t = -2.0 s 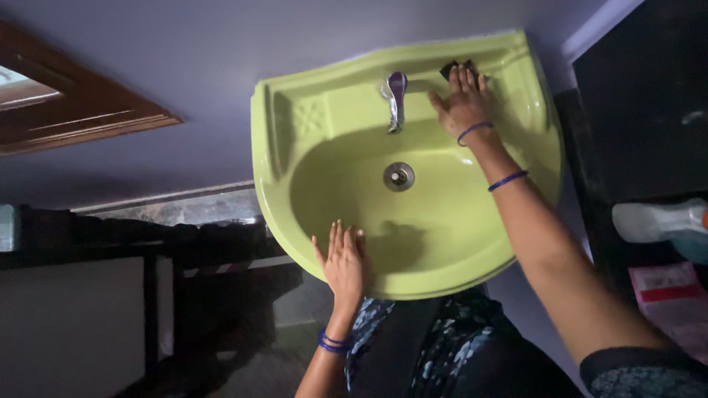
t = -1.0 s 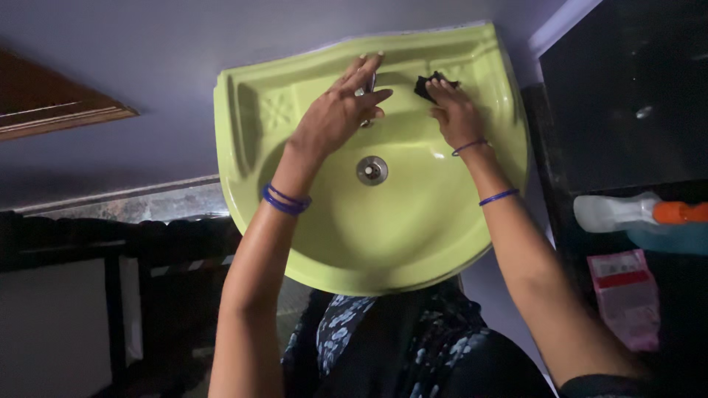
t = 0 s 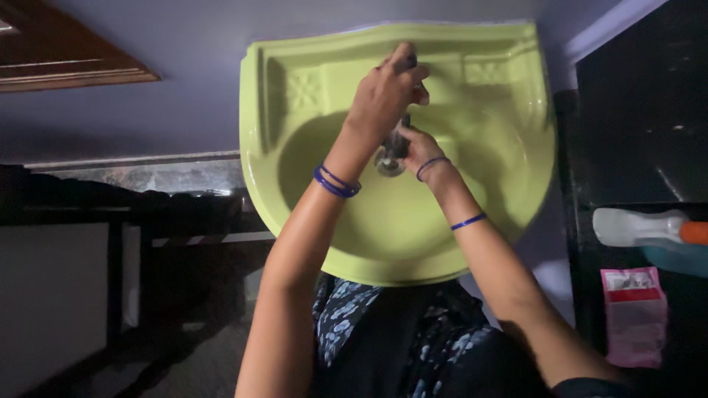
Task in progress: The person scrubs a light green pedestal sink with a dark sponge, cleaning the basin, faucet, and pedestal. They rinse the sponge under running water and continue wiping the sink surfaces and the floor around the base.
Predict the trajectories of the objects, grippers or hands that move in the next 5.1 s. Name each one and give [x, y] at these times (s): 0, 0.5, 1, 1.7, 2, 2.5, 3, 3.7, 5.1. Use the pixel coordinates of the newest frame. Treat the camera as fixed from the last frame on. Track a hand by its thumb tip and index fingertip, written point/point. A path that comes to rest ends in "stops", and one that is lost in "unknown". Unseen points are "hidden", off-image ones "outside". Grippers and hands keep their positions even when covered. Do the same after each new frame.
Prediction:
dark scrub sponge: [398, 139] [391, 161] [395, 162] [437, 157] [420, 148] [395, 152] [435, 100] [440, 73] [460, 82]
chrome faucet lever: [409, 63] [418, 63] [419, 60] [424, 71] [421, 69] [418, 64] [413, 70] hidden [422, 93]
left hand: [422, 94]/[424, 78] [427, 92]/[429, 75] [432, 89]/[431, 72] [424, 108]/[424, 105] [418, 110]/[433, 93] [441, 108]/[426, 88] [427, 88]/[420, 93] [395, 62]/[399, 60] [359, 100]/[357, 79]
right hand: [401, 124]/[393, 122] [394, 158]/[386, 134] [393, 158]/[388, 145] [437, 155]/[445, 142] [428, 146]/[425, 136] [401, 146]/[395, 131] [441, 98]/[436, 83] [428, 90]/[440, 62] [436, 96]/[463, 76]

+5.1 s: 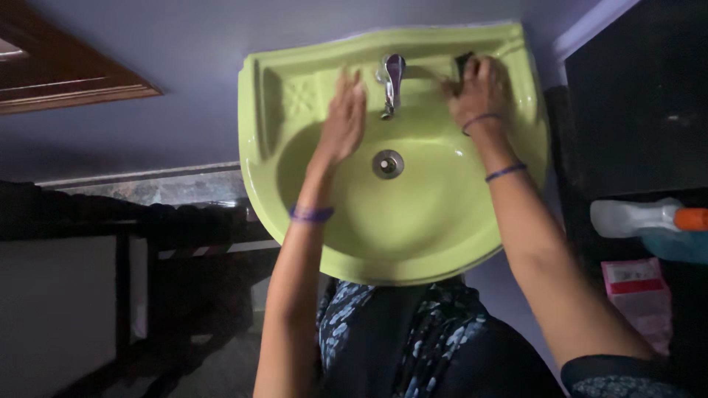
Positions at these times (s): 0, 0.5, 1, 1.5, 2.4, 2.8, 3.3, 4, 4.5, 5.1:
dark scrub sponge: [467, 64] [473, 90] [474, 91] [473, 87] [468, 93] [428, 87] [375, 78] [336, 83] [325, 80] [309, 127]
left hand: [359, 89]/[357, 67] [296, 166]/[269, 152] [298, 165]/[274, 147] [296, 163]/[273, 146] [293, 164]/[267, 146] [292, 162]/[264, 142] [292, 164]/[264, 145] stops
right hand: [442, 80]/[470, 58] [462, 103]/[473, 83] [458, 109]/[479, 89] [452, 106]/[477, 85] [449, 110]/[475, 87] [398, 127]/[424, 90] [350, 107]/[370, 77] [325, 111]/[334, 83] [311, 112]/[321, 73] [299, 170]/[298, 128]

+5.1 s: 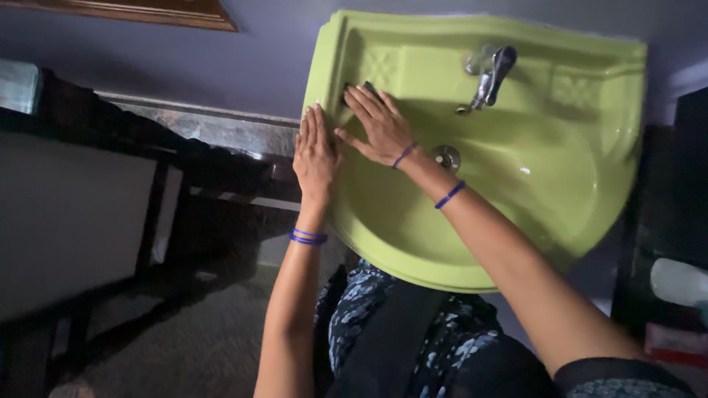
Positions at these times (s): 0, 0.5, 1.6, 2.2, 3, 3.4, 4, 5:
dark scrub sponge: [362, 94] [359, 91] [386, 67] [364, 72] [435, 50] [456, 59] [512, 80] [500, 53]
left hand: [336, 131]/[315, 105] [336, 134]/[312, 102] [327, 129]/[313, 93] [321, 136]/[310, 99] [328, 131]/[311, 95] [326, 133]/[313, 95] [331, 130]/[317, 96] [323, 124]/[312, 88]
right hand: [341, 136]/[349, 93] [337, 138]/[344, 91] [356, 112]/[366, 63] [339, 99]/[350, 65] [399, 74]/[427, 39] [422, 90]/[446, 46] [458, 99]/[497, 65] [481, 69]/[487, 45]

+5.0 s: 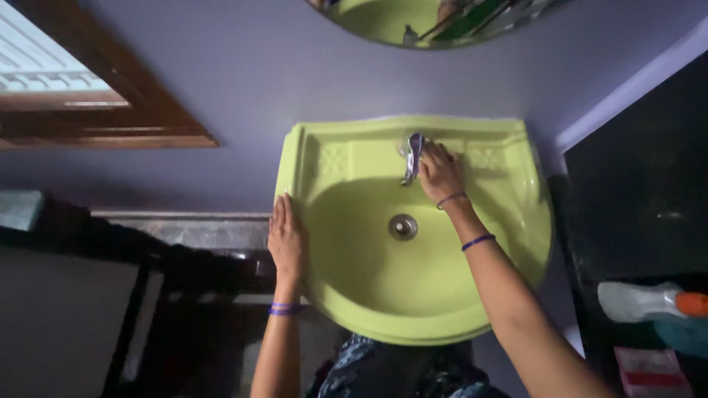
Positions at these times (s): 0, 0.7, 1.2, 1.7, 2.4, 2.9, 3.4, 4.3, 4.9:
dark scrub sponge: [435, 149] [433, 175] [428, 179] [443, 177] [456, 179] hidden hidden hidden hidden
chrome faucet lever: [416, 146] [416, 146] [416, 146] [416, 146] [416, 146] hidden hidden [457, 205] [456, 203]
left hand: [294, 220]/[283, 193] [302, 218]/[291, 201] [309, 207]/[297, 191] [299, 214]/[289, 198] [303, 220]/[291, 203] [373, 216]/[361, 192] [469, 211]/[453, 213] [453, 195]/[454, 205] [450, 189]/[453, 205]
right hand: [423, 162]/[424, 145] [432, 189]/[431, 174] [414, 186]/[418, 175] [438, 186]/[443, 168] [445, 191]/[458, 174] unknown

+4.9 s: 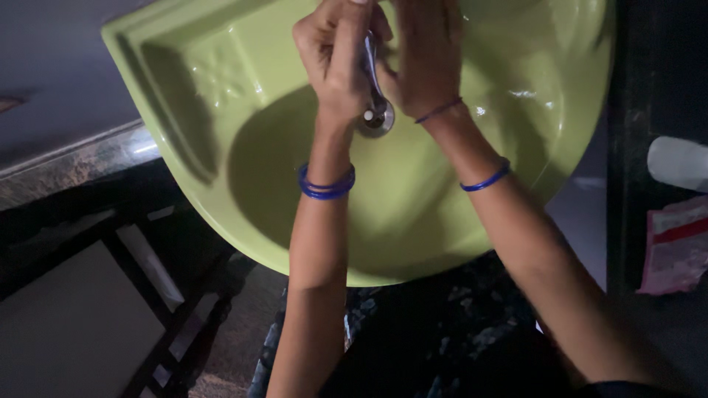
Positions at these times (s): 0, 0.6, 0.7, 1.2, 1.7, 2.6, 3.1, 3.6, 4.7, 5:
dark scrub sponge: hidden hidden hidden [376, 127] [376, 106] [384, 86] [389, 107] [394, 134] [373, 126] [383, 139]
chrome faucet lever: [370, 46] [371, 56] [373, 56] [380, 60] [374, 53] [341, 4] hidden hidden hidden hidden
left hand: [355, 2]/[378, 28] outside/[374, 19] outside/[374, 17] outside/[377, 20] outside/[370, 15] [373, 31]/outside [374, 119]/[356, 99] [380, 195]/[381, 186] [333, 246]/[321, 235] [337, 264]/[326, 250]
right hand: [376, 49]/outside [382, 81]/[378, 54] [378, 89]/[371, 68] [350, 112]/[350, 92] [361, 123]/[353, 109] [403, 64]/[379, 66] [416, 82]/[386, 84] [388, 110]/[377, 114] [366, 124]/[364, 99] [392, 139]/[380, 120]

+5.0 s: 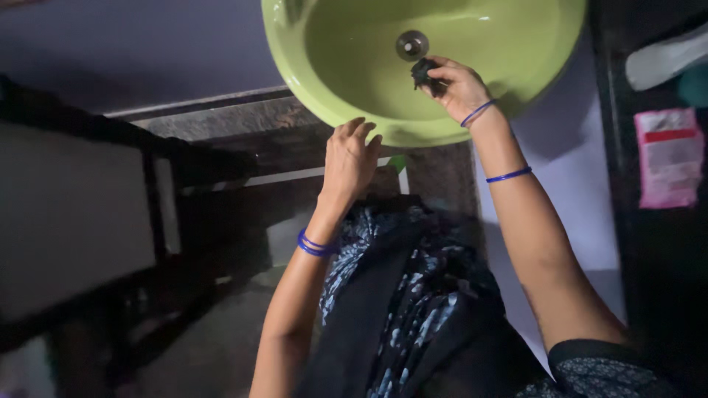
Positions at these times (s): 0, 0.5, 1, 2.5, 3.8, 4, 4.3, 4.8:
dark scrub sponge: [426, 75] [436, 88] [444, 91] [479, 28] [427, 88] [432, 80] [441, 68] [443, 73]
left hand: [377, 140]/[371, 125] [380, 155]/[380, 144] [369, 146]/[371, 136] [407, 75]/[407, 68] [365, 87]/[362, 84] [367, 105]/[366, 101] [374, 116]/[374, 111] [380, 124]/[379, 120]
right hand: [434, 72]/[427, 61] [438, 93]/[438, 86] [446, 78]/[450, 73] [482, 27]/[475, 22] [421, 93]/[428, 76] [393, 93]/[399, 71] [429, 90]/[446, 64] [424, 96]/[447, 70]

